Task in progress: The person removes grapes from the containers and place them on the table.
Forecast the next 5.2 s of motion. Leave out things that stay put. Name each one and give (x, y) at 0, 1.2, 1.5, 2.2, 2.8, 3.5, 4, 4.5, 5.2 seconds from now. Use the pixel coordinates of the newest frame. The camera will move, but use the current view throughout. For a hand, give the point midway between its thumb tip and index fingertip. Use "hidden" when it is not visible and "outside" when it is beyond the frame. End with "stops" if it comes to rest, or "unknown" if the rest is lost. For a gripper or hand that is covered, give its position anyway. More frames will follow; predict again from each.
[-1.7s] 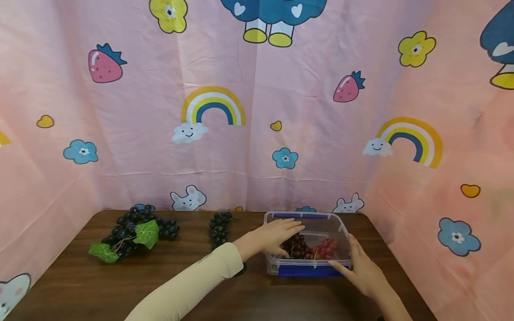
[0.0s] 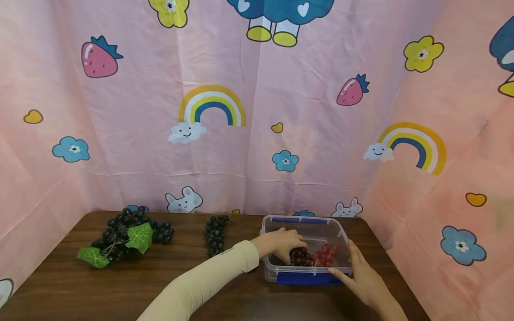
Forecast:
large dark purple grape bunch: (299, 255) (299, 250) (301, 245) (302, 240) (296, 241) (288, 241) (274, 255) (260, 268) (228, 277)
left hand: (291, 256) (291, 245) (293, 241) (292, 234) (287, 233) (278, 231) (264, 242) (252, 254) (221, 263)

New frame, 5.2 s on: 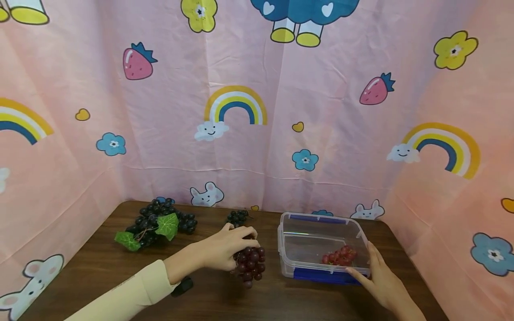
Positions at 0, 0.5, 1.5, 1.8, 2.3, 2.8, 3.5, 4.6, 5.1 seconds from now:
large dark purple grape bunch: (249, 263) (218, 269) (177, 275) (165, 276) (147, 280) (142, 283) (146, 282) (133, 282) (133, 282)
left hand: (241, 254) (211, 259) (171, 265) (157, 266) (141, 274) (135, 278) (142, 278) (131, 283) (123, 291)

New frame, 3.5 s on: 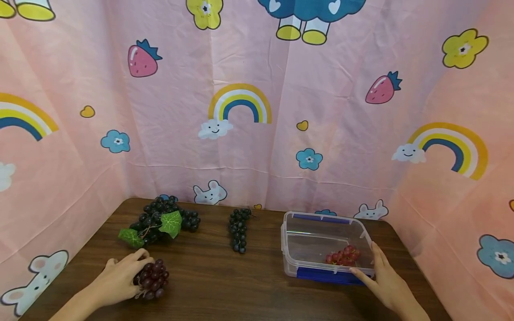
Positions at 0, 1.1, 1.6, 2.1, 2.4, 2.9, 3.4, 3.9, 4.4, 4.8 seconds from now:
large dark purple grape bunch: (150, 279) (137, 278) stops
left hand: (145, 276) (135, 280) (127, 288) unknown

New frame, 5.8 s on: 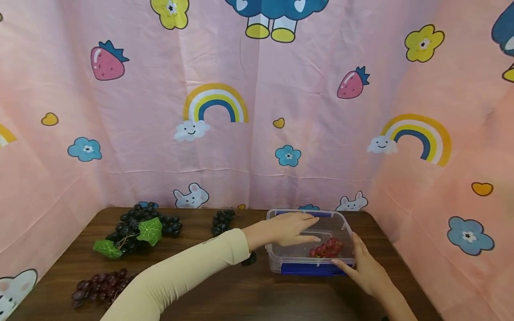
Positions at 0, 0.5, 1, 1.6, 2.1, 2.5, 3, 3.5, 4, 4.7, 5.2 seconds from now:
small red grape bunch: (327, 248) (327, 248) (327, 248) (329, 249) (330, 249) (331, 246) (333, 239) (335, 229) (330, 222) (312, 212) (295, 216)
left hand: (310, 229) (321, 231) (322, 244) (316, 257) (317, 251) (317, 248) (319, 241) (320, 230) (315, 224) (296, 215) (277, 221)

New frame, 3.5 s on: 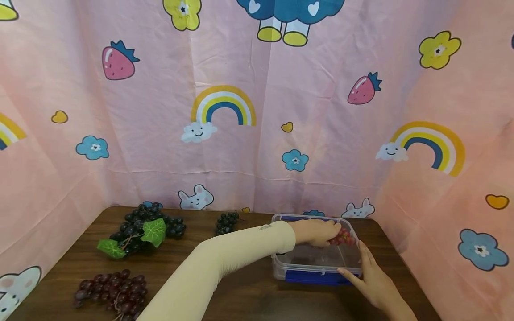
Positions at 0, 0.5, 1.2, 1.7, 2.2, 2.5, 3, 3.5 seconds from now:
small red grape bunch: (341, 236) (337, 229) (319, 219) (301, 222) (286, 223) (270, 232) (258, 245) hidden
left hand: (326, 237) (321, 230) (302, 221) (283, 226) (269, 229) (256, 238) (242, 252) unknown

